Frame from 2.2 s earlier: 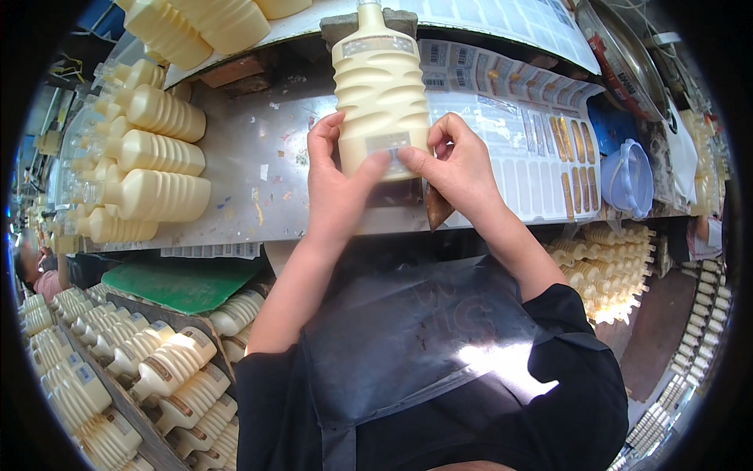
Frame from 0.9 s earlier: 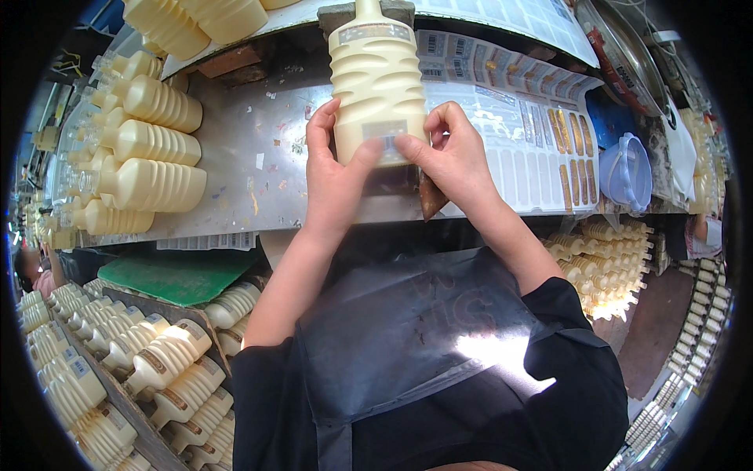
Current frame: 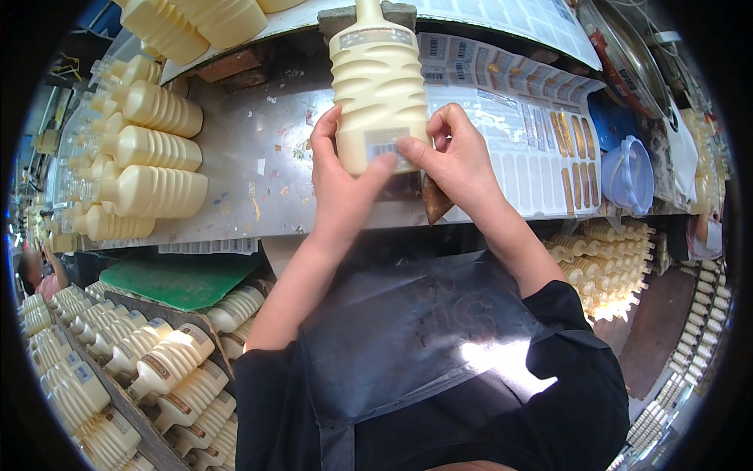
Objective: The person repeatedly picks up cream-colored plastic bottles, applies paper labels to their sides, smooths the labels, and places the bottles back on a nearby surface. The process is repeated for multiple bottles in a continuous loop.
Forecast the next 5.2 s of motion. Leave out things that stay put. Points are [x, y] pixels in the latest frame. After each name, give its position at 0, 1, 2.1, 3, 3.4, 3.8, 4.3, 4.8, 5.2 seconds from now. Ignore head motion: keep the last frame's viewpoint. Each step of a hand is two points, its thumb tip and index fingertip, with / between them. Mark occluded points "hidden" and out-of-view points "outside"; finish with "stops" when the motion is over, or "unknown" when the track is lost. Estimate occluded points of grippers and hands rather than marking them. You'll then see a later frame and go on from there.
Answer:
brown scraper card: [435, 201] [437, 202] [446, 180] [425, 114] [373, 184] [401, 139] [437, 105] [376, 143] [365, 151]
left hand: [390, 155]/[338, 110] [373, 152]/[339, 108] [366, 132]/[338, 105] [396, 156]/[336, 107] [355, 144]/[334, 108] [372, 142]/[334, 114] [372, 129]/[336, 108] [344, 125]/[338, 108] [336, 133]/[333, 106]
right hand: [398, 143]/[433, 135] [400, 145]/[432, 133] [432, 125]/[442, 104] [426, 114]/[421, 93] [405, 187]/[390, 182] [411, 151]/[417, 115] [438, 117]/[445, 85] [397, 184]/[380, 159] [380, 172]/[377, 149]

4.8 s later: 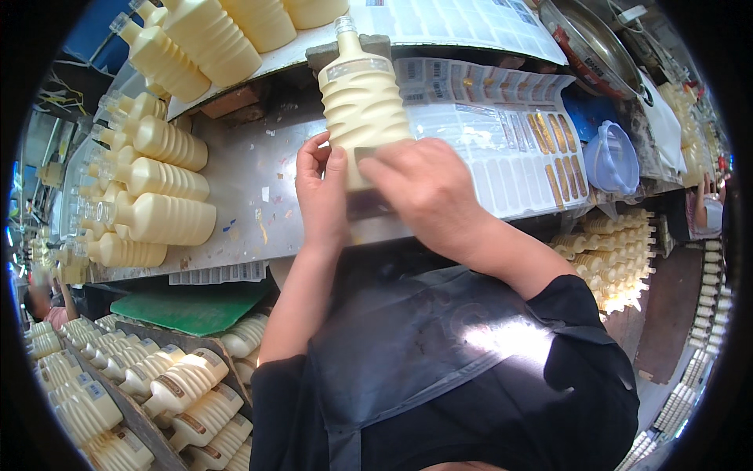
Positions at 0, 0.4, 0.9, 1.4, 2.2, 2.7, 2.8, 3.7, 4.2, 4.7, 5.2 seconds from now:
cream ribbed bottle: [364, 115] [363, 115] [358, 121] [357, 123] [369, 115] [360, 117] [359, 120] [356, 116] [342, 124] [357, 123] [367, 117]
brown scraper card: [366, 160] [357, 169] [410, 137] [357, 198] [455, 199] [495, 142] [504, 171] hidden hidden hidden [464, 120]
gold strip label: [554, 186] [554, 186] [554, 186] [554, 186] [554, 186] [550, 185] [549, 185] [541, 184] [524, 197] [537, 211] [410, 81]
left hand: [338, 149]/[331, 136] [331, 158]/[326, 134] [366, 187]/[329, 148] [364, 186]/[321, 152] [374, 179]/[345, 143] [367, 185]/[345, 150] [362, 186]/[342, 151] [355, 179]/[335, 144] [357, 184]/[311, 147] [370, 189]/[321, 149] [329, 144]/[310, 117]
right hand: [388, 195]/[371, 174] [372, 186]/[367, 166] [404, 149]/[410, 128] [391, 197]/[380, 182] [441, 163]/[431, 175] [488, 105]/[492, 106] [502, 134]/[506, 135] [531, 219]/[529, 201] [542, 229]/[541, 209] [548, 218]/[544, 225] [423, 71]/[423, 80]

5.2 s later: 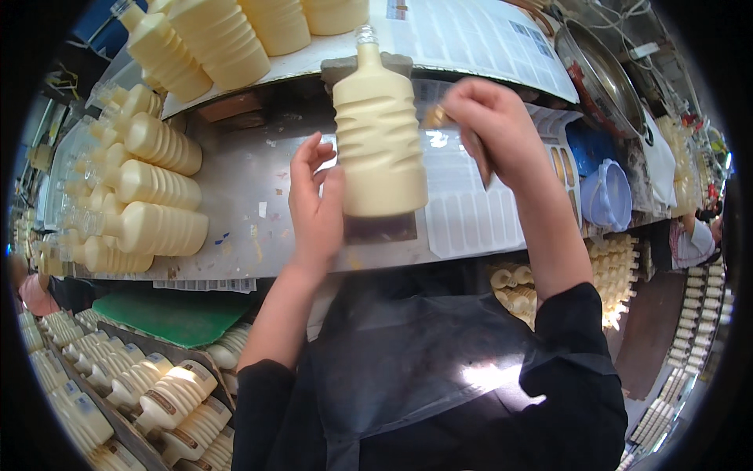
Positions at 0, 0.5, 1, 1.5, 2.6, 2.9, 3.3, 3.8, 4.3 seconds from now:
brown scraper card: [481, 160] [438, 138] [428, 148] [431, 150] [433, 147] [430, 153] stops
gold strip label: [435, 115] [377, 84] [380, 86] [384, 85] [386, 85] [386, 87] [386, 87] [387, 87] [376, 90]
left hand: [338, 168]/[319, 134] [350, 81]/[351, 87] [335, 91]/[349, 90] [359, 85]/[343, 83] [369, 96]/[350, 81] [368, 96]/[349, 82] [365, 97]/[347, 83] [362, 94]/[348, 81] [320, 90]/[346, 92]
right hand: [447, 104]/[445, 112] [403, 88]/[410, 98] [397, 95]/[410, 100] [397, 91]/[403, 90] [404, 82]/[396, 85] [398, 91]/[397, 90] [397, 90]/[395, 92] [411, 93]/[394, 88] [400, 90]/[395, 87]

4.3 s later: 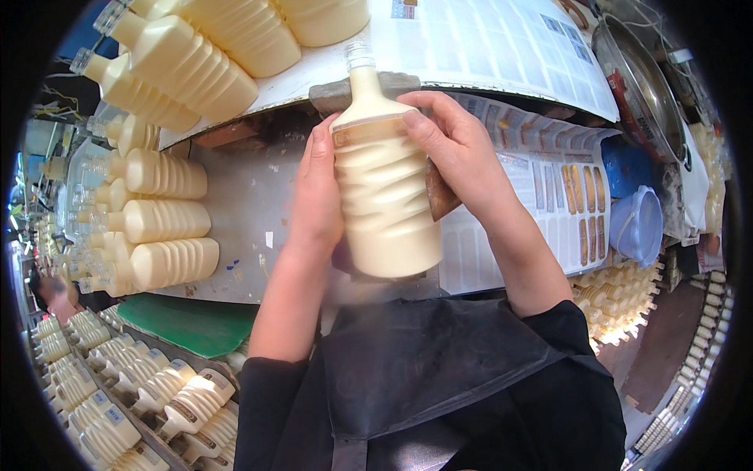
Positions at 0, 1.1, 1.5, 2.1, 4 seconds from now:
gold strip label: [371, 131] [382, 133] stops
left hand: [312, 122]/[347, 113] [326, 121]/[359, 116] [345, 127]/[360, 119] [351, 147]/[363, 129] [314, 132]/[350, 124]
right hand: [406, 118]/[402, 107] [406, 121]/[410, 112] [403, 128]/[413, 113] [416, 118]/[419, 106] [404, 121]/[409, 114]

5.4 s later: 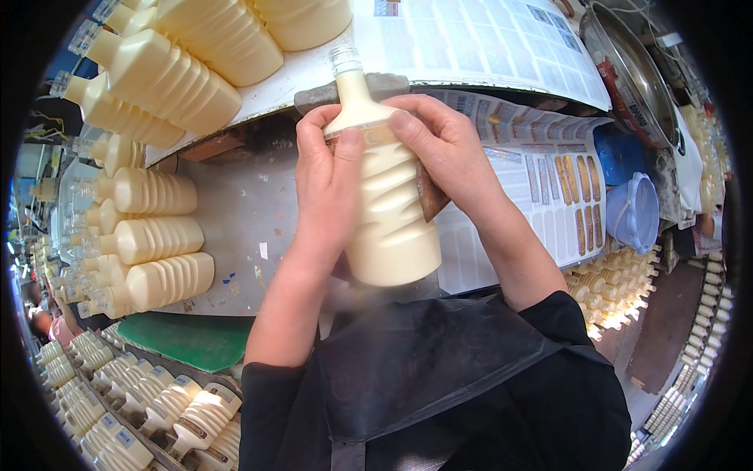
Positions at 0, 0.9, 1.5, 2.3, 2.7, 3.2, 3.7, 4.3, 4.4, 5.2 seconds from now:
brown scraper card: [432, 195] [434, 197] [429, 196] [433, 126] [437, 118] [320, 177] [392, 89] [340, 88] [377, 81] [418, 79]
gold strip label: [368, 137] [367, 136] [368, 136] [373, 132] [375, 130] [371, 127] [359, 135] [345, 141] [362, 134] [379, 128]
left hand: [352, 128]/[336, 111] [345, 128]/[336, 113] [349, 129]/[335, 113] [327, 127]/[342, 118] [331, 129]/[348, 116] [324, 134]/[337, 112] [370, 198]/[319, 143] [407, 196]/[337, 142] [410, 194]/[338, 141] [345, 131]/[357, 121]
right hand: [394, 116]/[384, 110] [397, 114]/[380, 108] [395, 120]/[383, 113] [430, 106]/[432, 87] [434, 103]/[433, 84] [349, 176]/[335, 168] [402, 84]/[404, 53] [369, 85]/[363, 52] [388, 78]/[384, 43] [423, 78]/[425, 51]

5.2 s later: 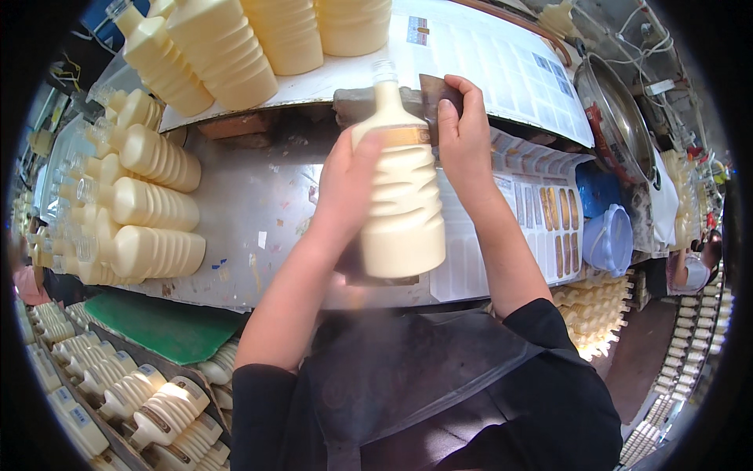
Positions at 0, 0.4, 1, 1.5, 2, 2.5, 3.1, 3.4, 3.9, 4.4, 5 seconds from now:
brown scraper card: [438, 101] [418, 96] [422, 96] [404, 90] [416, 94] [456, 80] [469, 148] [468, 172] [465, 220] [458, 278] [443, 294]
gold strip label: [399, 137] [387, 138] [398, 136] [381, 136] [384, 137] [385, 138] [386, 146] [390, 136] [387, 127] stops
clear label with gold emblem: [418, 31] [418, 31] [418, 31] [418, 31] [418, 31] [418, 31] [447, 60] [462, 75] [387, 234] [396, 247] [393, 239]
left hand: [372, 132]/[377, 129] [363, 136]/[378, 132] [414, 203]/[367, 126] [408, 199]/[347, 131] [391, 198]/[350, 132] [383, 206]/[337, 138] [383, 214]/[340, 145] [389, 206]/[342, 141] [385, 260]/[335, 197] [369, 234]/[345, 194] [365, 232]/[344, 191]
right hand: [443, 100]/[448, 79] [431, 95]/[433, 69] [433, 101]/[437, 71] [417, 96]/[420, 70] [423, 100]/[428, 78] [463, 73]/[456, 59] [457, 95]/[453, 89] [472, 118]/[468, 96] [439, 245]/[422, 238] [448, 252]/[433, 244] [414, 236]/[425, 206]

